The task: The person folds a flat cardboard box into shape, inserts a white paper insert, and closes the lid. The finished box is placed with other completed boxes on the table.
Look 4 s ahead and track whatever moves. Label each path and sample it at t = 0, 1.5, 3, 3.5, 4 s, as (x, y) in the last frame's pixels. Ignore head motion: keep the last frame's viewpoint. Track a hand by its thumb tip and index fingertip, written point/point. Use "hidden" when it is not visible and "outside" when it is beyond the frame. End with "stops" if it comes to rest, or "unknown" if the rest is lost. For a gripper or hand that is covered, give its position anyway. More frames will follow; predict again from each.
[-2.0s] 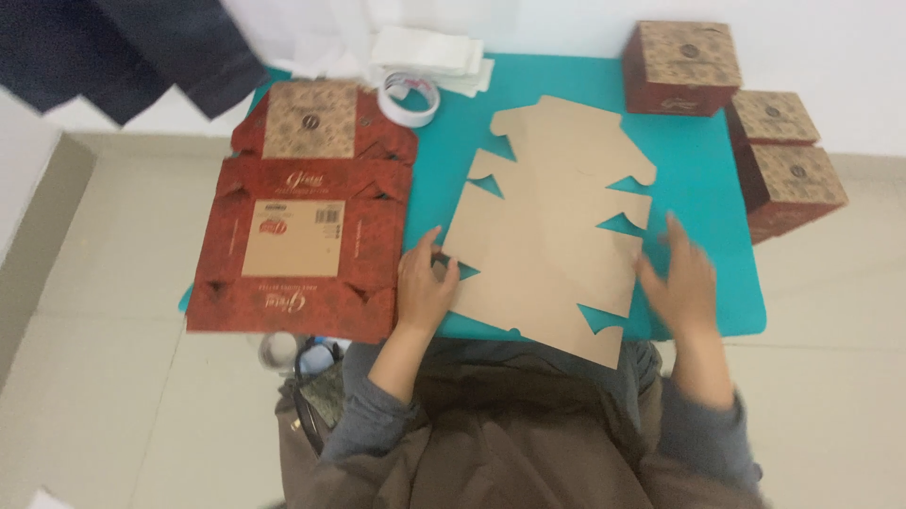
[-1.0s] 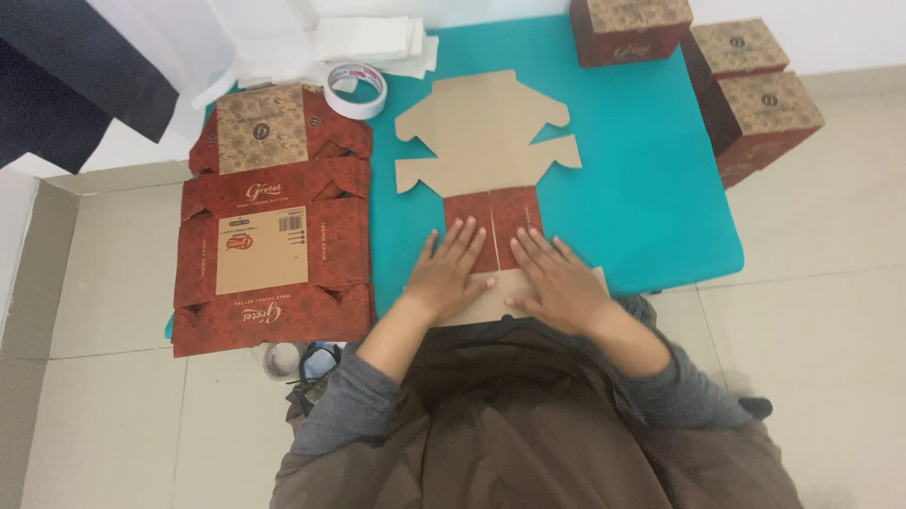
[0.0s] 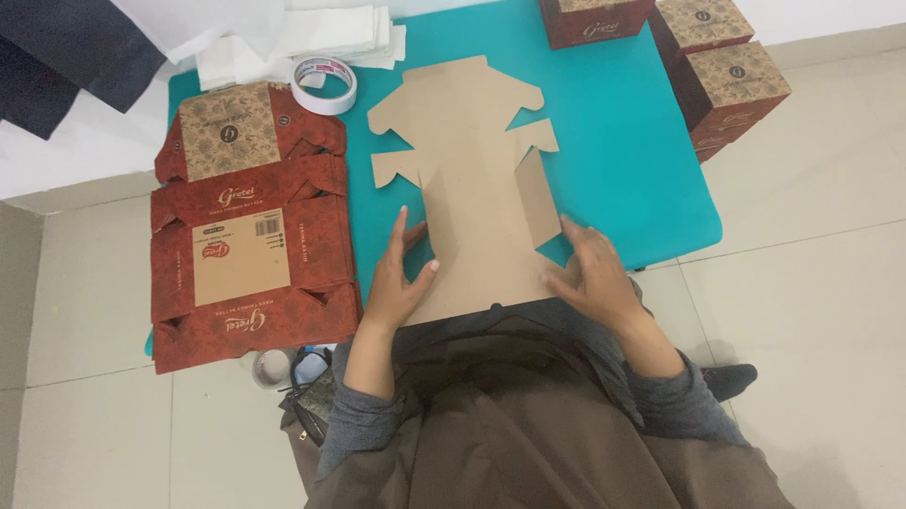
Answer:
red and tan cardboard box: (470, 195) (459, 170) (457, 165) stops
left hand: (438, 264)/(405, 208) (382, 237)/(379, 206) (502, 209)/(497, 185) (508, 216)/(499, 210) (504, 225)/(496, 224)
right hand: (543, 276)/(561, 219) (541, 233)/(532, 210) (506, 231)/(508, 185) (511, 229)/(508, 181) (510, 232)/(495, 197)

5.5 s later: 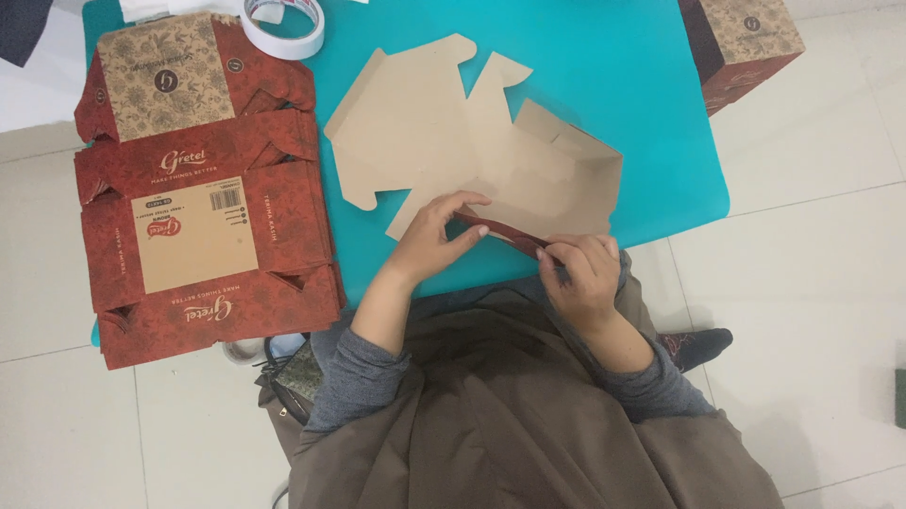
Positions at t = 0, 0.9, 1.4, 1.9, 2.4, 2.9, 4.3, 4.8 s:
red and tan cardboard box: (488, 163) (486, 150) (468, 154) (463, 142) (496, 139) (484, 138) (448, 144) (462, 132)
left hand: (488, 228)/(491, 201) (488, 237)/(487, 182) (422, 229)/(399, 186) (477, 266)/(478, 231) (390, 200)/(370, 152) (427, 207)/(420, 213) (428, 211)/(416, 222) (376, 226)/(352, 190)
right hand: (538, 250)/(544, 250) (525, 243)/(513, 217) (466, 266)/(452, 236) (557, 121)/(540, 98) (547, 178)/(549, 175) (533, 195)/(531, 193) (464, 202)/(447, 197) (518, 183)/(504, 185)

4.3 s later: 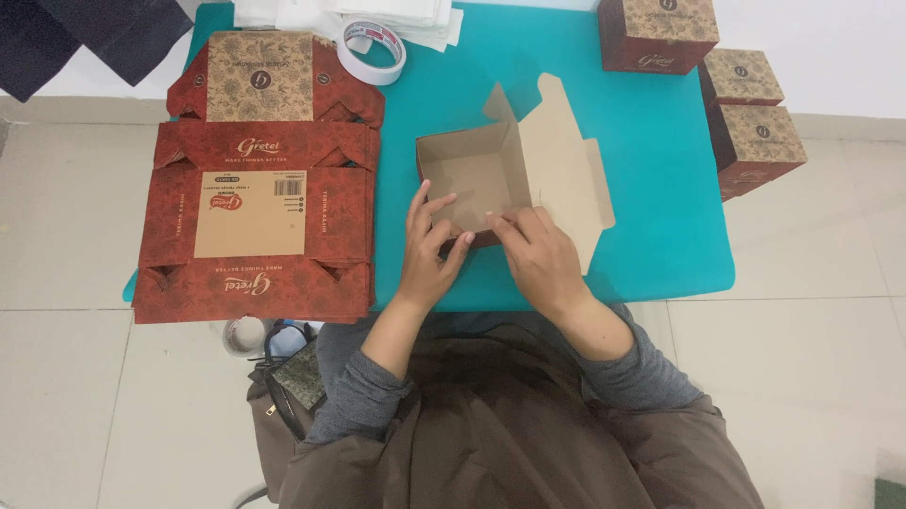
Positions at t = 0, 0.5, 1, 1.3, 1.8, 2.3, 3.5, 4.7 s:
red and tan cardboard box: (503, 177) (512, 171) (565, 209) (568, 216) (522, 199) stops
left hand: (473, 232)/(459, 240) (427, 235)/(412, 200) (437, 238)/(442, 208) (467, 291)/(485, 281) (509, 258)/(497, 258) (518, 258)/(517, 256) (520, 253)/(538, 248) (526, 256)/(528, 261)
right hand: (506, 230)/(492, 222) (554, 224)/(541, 223) (525, 279)/(532, 250) (598, 285)/(594, 277) (545, 266)/(537, 259) (541, 263)/(534, 255) (542, 264)/(538, 263) (533, 267)/(534, 270)

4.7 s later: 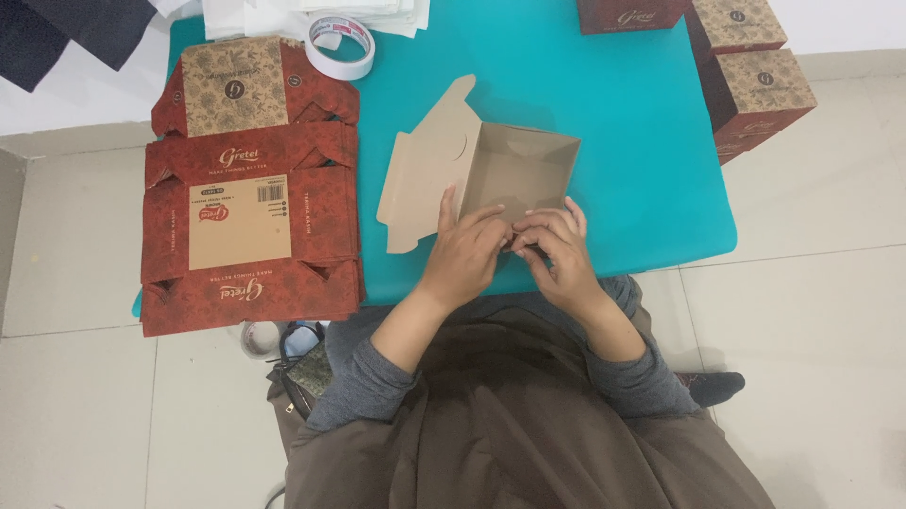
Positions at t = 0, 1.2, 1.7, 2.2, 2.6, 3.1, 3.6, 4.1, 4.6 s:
white paper insert: hidden hidden hidden hidden outside outside (311, 32) (500, 183) (491, 190)
left hand: (505, 237)/(508, 242) (428, 218)/(454, 196) (456, 251)/(433, 211) (379, 91)/(376, 69) outside outside outside/(279, 7) (453, 155)/(458, 151) (462, 221)/(467, 211)
right hand: (514, 247)/(516, 250) (528, 247)/(527, 242) (548, 230)/(557, 194) (540, 240)/(537, 190) (539, 260)/(539, 199) (537, 255)/(537, 198) (537, 243)/(552, 199) (520, 230)/(558, 153) (527, 178)/(518, 179)

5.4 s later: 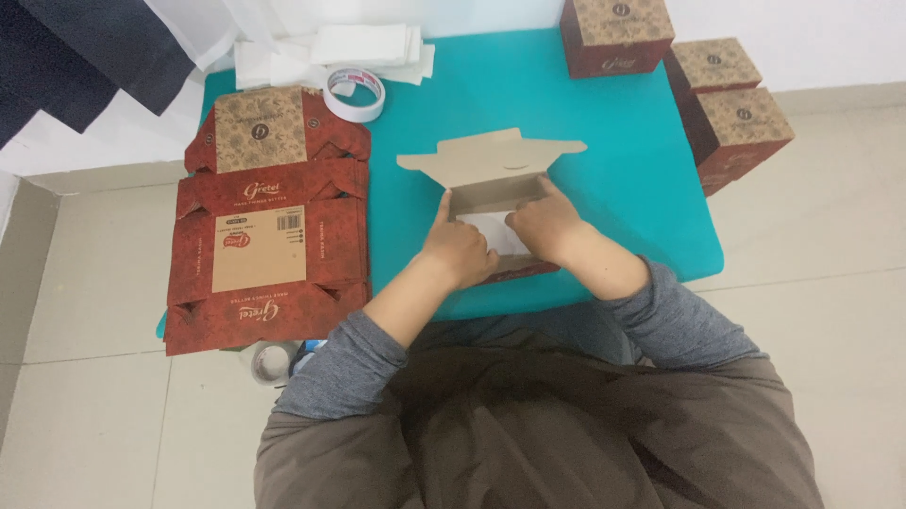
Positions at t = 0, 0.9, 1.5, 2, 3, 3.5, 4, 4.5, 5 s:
red and tan cardboard box: (494, 209) (496, 211) (499, 191) (503, 213) (506, 229) (506, 229) (499, 228) (493, 229) (486, 227)
white paper insert: (491, 235) (511, 239) (511, 239) (511, 239) (511, 239) (511, 239) (511, 239) (511, 239) hidden
left hand: (491, 255)/(469, 254) (391, 162)/(398, 157) (400, 190)/(424, 182) (449, 213)/(432, 192) (456, 242)/(439, 204) (456, 243)/(437, 210) (445, 242)/(434, 213) (437, 238)/(431, 211) (428, 235)/(428, 207)
right hand: (538, 230)/(519, 227) (584, 151)/(586, 133) (581, 189)/(589, 144) (575, 195)/(566, 177) (563, 226)/(568, 203) (564, 229)/(565, 210) (566, 232)/(560, 208) (552, 239)/(560, 201) (554, 231)/(543, 199)

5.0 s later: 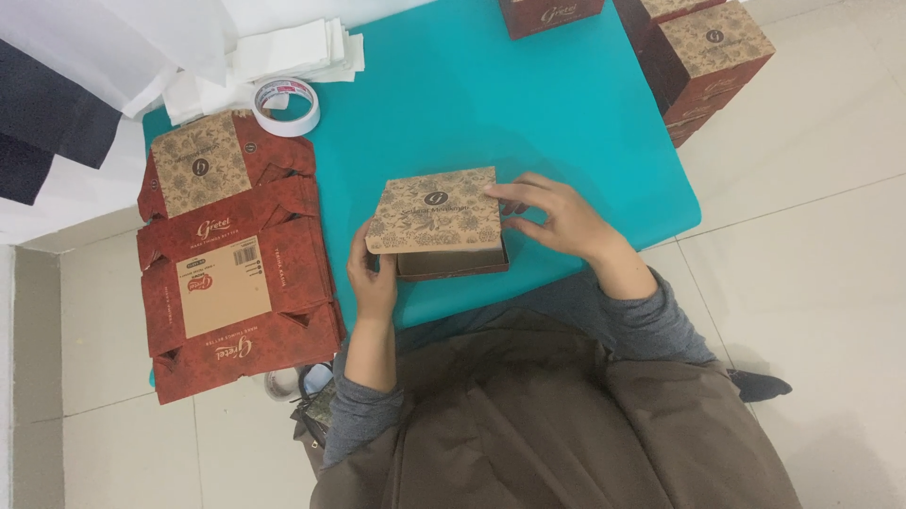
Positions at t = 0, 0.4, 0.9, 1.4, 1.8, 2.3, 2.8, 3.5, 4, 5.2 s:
red and tan cardboard box: (440, 223) (437, 222) (432, 225) (435, 217) (437, 213) (441, 212) (455, 202) outside outside outside
left hand: (382, 242)/(377, 213) (380, 240)/(378, 215) (362, 281)/(343, 214) (397, 257)/(405, 237) (404, 258)/(409, 239) (418, 266)/(394, 228) (429, 275)/(402, 221) (435, 271)/(419, 220) (431, 266)/(419, 219) (426, 265)/(413, 219)
right hand: (507, 217)/(486, 187) (501, 210)/(483, 180) (493, 263)/(481, 224) (487, 246)/(479, 226) (489, 244)/(482, 228) (491, 252)/(490, 225) (508, 241)/(511, 203) outside outside (519, 6)/outside

